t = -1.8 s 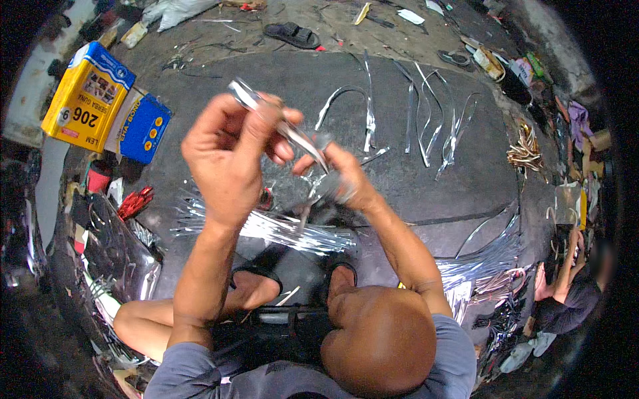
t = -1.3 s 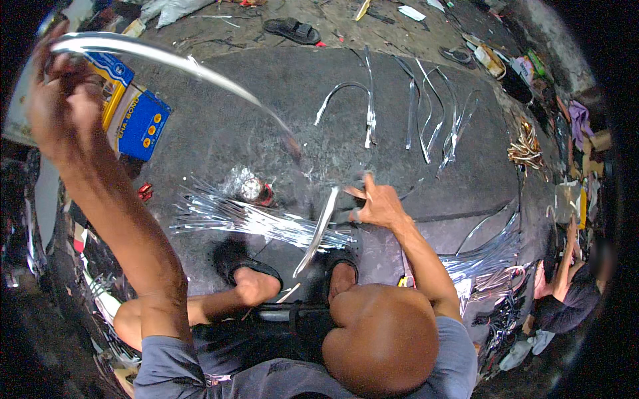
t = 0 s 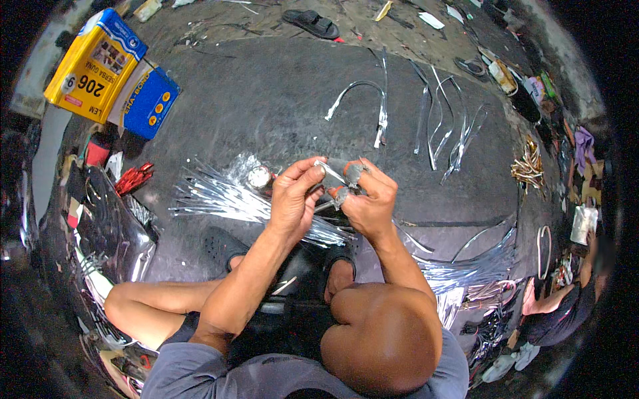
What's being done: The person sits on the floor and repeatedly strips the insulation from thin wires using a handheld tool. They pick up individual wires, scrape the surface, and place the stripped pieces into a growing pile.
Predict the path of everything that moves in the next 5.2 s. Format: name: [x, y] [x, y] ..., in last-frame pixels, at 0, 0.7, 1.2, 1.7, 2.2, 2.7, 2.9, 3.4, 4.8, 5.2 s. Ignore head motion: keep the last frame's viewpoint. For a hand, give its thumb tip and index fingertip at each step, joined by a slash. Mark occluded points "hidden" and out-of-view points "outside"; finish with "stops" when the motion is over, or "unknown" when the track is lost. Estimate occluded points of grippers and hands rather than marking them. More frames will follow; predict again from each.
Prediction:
thin silver strip: [337, 177] [271, 212] hidden hidden hidden hidden hidden hidden hidden hidden
thin silver strip: [407, 234] [407, 234] [371, 207] [364, 184] [335, 198] [323, 202] [308, 205] [270, 231] hidden hidden
thin silver strip: [384, 100] [384, 100] [384, 100] [384, 100] [384, 100] [384, 100] [384, 100] [384, 100] [372, 118] [370, 129]
left hand: [320, 169]/[320, 162] [194, 167]/[194, 169] [200, 182]/[177, 182] [324, 188]/[320, 179] [320, 185]/[317, 178] [305, 188]/[304, 183] [276, 182]/[276, 179] [175, 180]/[175, 186] [373, 177]/[379, 163] [362, 176]/[354, 161]
right hand: [333, 189]/[343, 174] [347, 254]/[347, 246] [356, 211]/[356, 195] [369, 202]/[372, 190] [326, 208]/[336, 190] [319, 212]/[329, 201] [315, 226]/[320, 212] [340, 268]/[340, 257] [396, 191]/[396, 181] [398, 175]/[401, 169]

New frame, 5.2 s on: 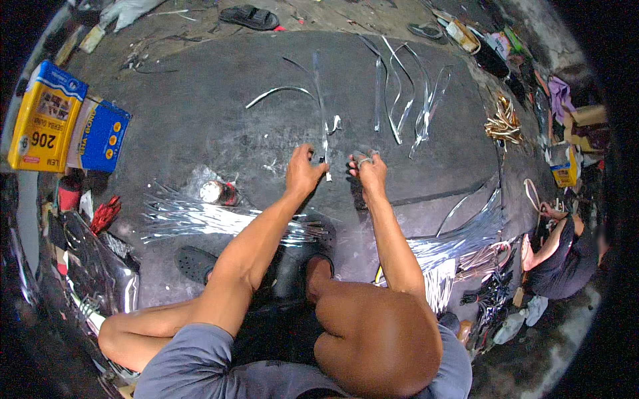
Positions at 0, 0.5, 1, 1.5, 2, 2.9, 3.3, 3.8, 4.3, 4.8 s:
thin silver strip: [286, 89] [294, 90] [282, 110] [294, 129] [316, 115] [208, 134] stops
thin silver strip: [323, 115] [325, 123] [311, 139] [301, 130] [322, 120] [353, 174] [370, 163] [346, 136] [380, 129] [341, 101]
thin silver strip: hidden [314, 93] [302, 111] [307, 135] [329, 154] [358, 181] [379, 164] [322, 153] [393, 135] [398, 115]
left hand: [323, 165]/[312, 151] [325, 142]/[324, 142] [303, 136]/[302, 128] [263, 104]/[260, 81] [316, 118]/[310, 99] [241, 82]/[227, 59] [367, 141]/[369, 141] [333, 87]/[338, 93] [359, 106]/[364, 94] [348, 96]/[341, 98]
right hand: [361, 157]/[363, 150] [346, 117]/[346, 104] [329, 129]/[334, 126] [350, 137]/[361, 123] [332, 86]/[334, 63] [434, 153]/[426, 161] [431, 102]/[428, 122] [443, 172]/[395, 150] [472, 103]/[458, 126] [399, 91]/[372, 117]

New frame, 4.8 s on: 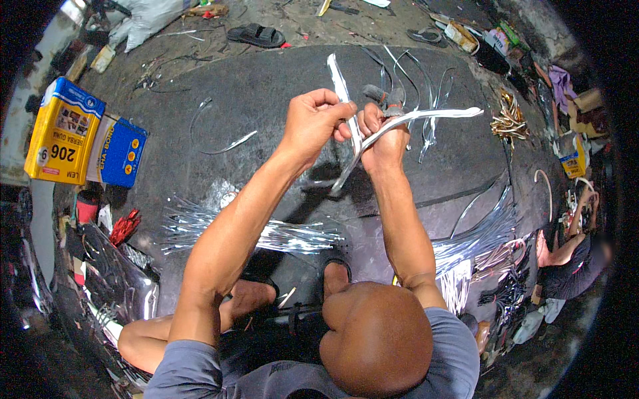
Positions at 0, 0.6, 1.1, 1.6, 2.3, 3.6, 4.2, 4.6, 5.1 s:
thin silver strip: [348, 112] [260, 138] [319, 156] [312, 156] [292, 153] hidden hidden hidden hidden
thin silver strip: [399, 120] [441, 179] [391, 218] hidden hidden [391, 224] [320, 222] [295, 219] [281, 220]
left hand: [353, 106]/[347, 108] [246, 116]/[243, 118] [312, 146]/[313, 143] [296, 142]/[294, 141] [269, 145]/[272, 140] [204, 212]/[184, 214] [315, 209]/[312, 202] [302, 208]/[301, 202] [293, 204]/[293, 199]
right hand: [400, 98]/[377, 124] [451, 163]/[448, 166] [353, 146]/[354, 137] [316, 169]/[315, 148] [291, 171]/[297, 147] [365, 208]/[367, 191] [329, 225]/[333, 210] [316, 226]/[317, 209] [304, 224]/[309, 208]

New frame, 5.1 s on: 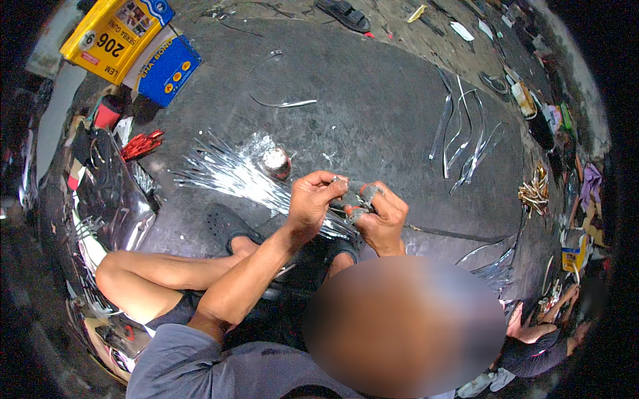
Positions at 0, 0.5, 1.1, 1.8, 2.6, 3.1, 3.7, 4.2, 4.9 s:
thin silver strip: [278, 105] [278, 105] [278, 105] [315, 112] [371, 187] [299, 179] hidden hidden hidden
thin silver strip: [353, 197] [291, 181] [287, 203] hidden hidden hidden hidden hidden hidden
thin silver strip: [443, 118] [443, 118] [443, 118] [443, 118] [443, 118] [443, 118] [443, 118] [439, 116] [388, 199]
thin silver strip: [459, 126] [459, 126] [459, 126] [459, 126] [459, 126] [459, 126] [459, 126] [451, 124] [401, 158]
thin silver strip: hidden hidden hidden hidden hidden hidden [474, 140] [469, 155] [461, 145]
left hand: [344, 185]/[344, 180] [242, 129]/[240, 131] [230, 126]/[218, 125] [354, 121]/[359, 113] [355, 178]/[356, 172] [235, 128]/[238, 128] [196, 149]/[186, 154] [258, 149]/[259, 137] [361, 213]/[363, 208]
right hand: [347, 207]/[360, 194] [340, 229]/[349, 219] [352, 259]/[353, 252] [385, 200]/[399, 181] [371, 203]/[376, 191] [338, 234]/[343, 214] [409, 204]/[416, 202] [423, 164]/[427, 160] [402, 195]/[389, 183]

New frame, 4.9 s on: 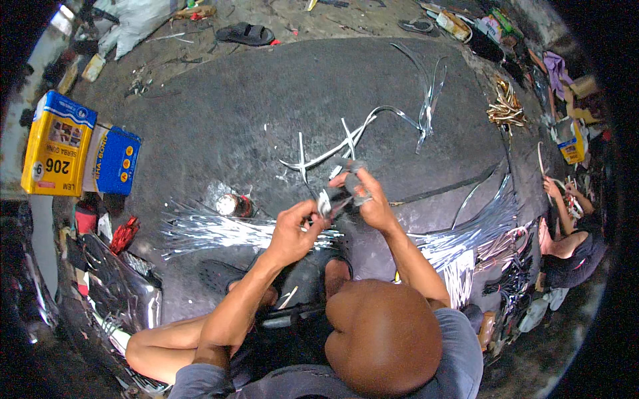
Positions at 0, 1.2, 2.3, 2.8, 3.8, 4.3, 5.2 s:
thin silver strip: [334, 199] [154, 104] [289, 127] [344, 119] [261, 164] [273, 174] [255, 192]
thin silver strip: [329, 154] [223, 85] [286, 132] [296, 128] [213, 162] stops
thin silver strip: [384, 109] [370, 135] [370, 135] [370, 135] hidden hidden hidden
thin silver strip: hidden hidden hidden [334, 78] [349, 200] hidden hidden
right hand: [351, 187]/[339, 179] [268, 77]/[275, 69] [310, 110]/[307, 115] [375, 80]/[375, 80] [313, 148]/[312, 128] [290, 190]/[287, 169] [268, 208]/[269, 191]

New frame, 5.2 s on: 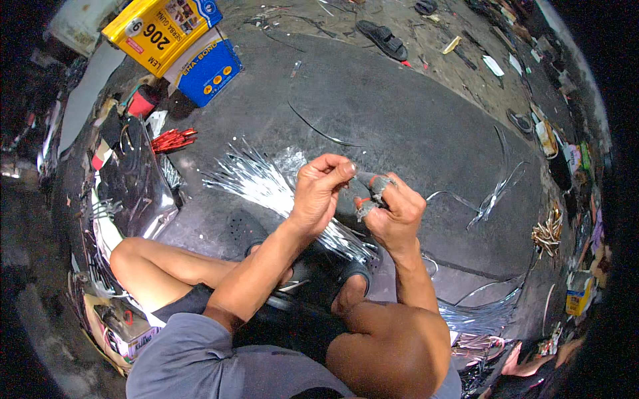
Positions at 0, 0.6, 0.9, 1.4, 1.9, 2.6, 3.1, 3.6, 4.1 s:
thin silver strip: [365, 180] [294, 213] [295, 224] hidden hidden hidden hidden hidden hidden
thin silver strip: [318, 132] [318, 132] [318, 132] [318, 132] [318, 132] [318, 132] [318, 132] [318, 132] [336, 130]
thin silver strip: hidden [316, 216] [316, 216] [324, 239] [341, 190] [369, 196] [326, 206] [307, 219] hidden
left hand: [347, 163]/[347, 160] [216, 137]/[214, 143] [215, 154]/[214, 159] [222, 155]/[197, 160] [338, 193]/[324, 175] [354, 183]/[353, 174] [292, 170]/[292, 174] [232, 152]/[229, 156] [326, 123]/[322, 113]
right hand: [362, 199]/[374, 186] [366, 266]/[364, 253] [374, 281]/[375, 271] [336, 228]/[347, 216] [342, 204]/[347, 188] [358, 209]/[374, 200] [343, 233]/[353, 226] [374, 270]/[377, 267] [368, 280]/[367, 268]

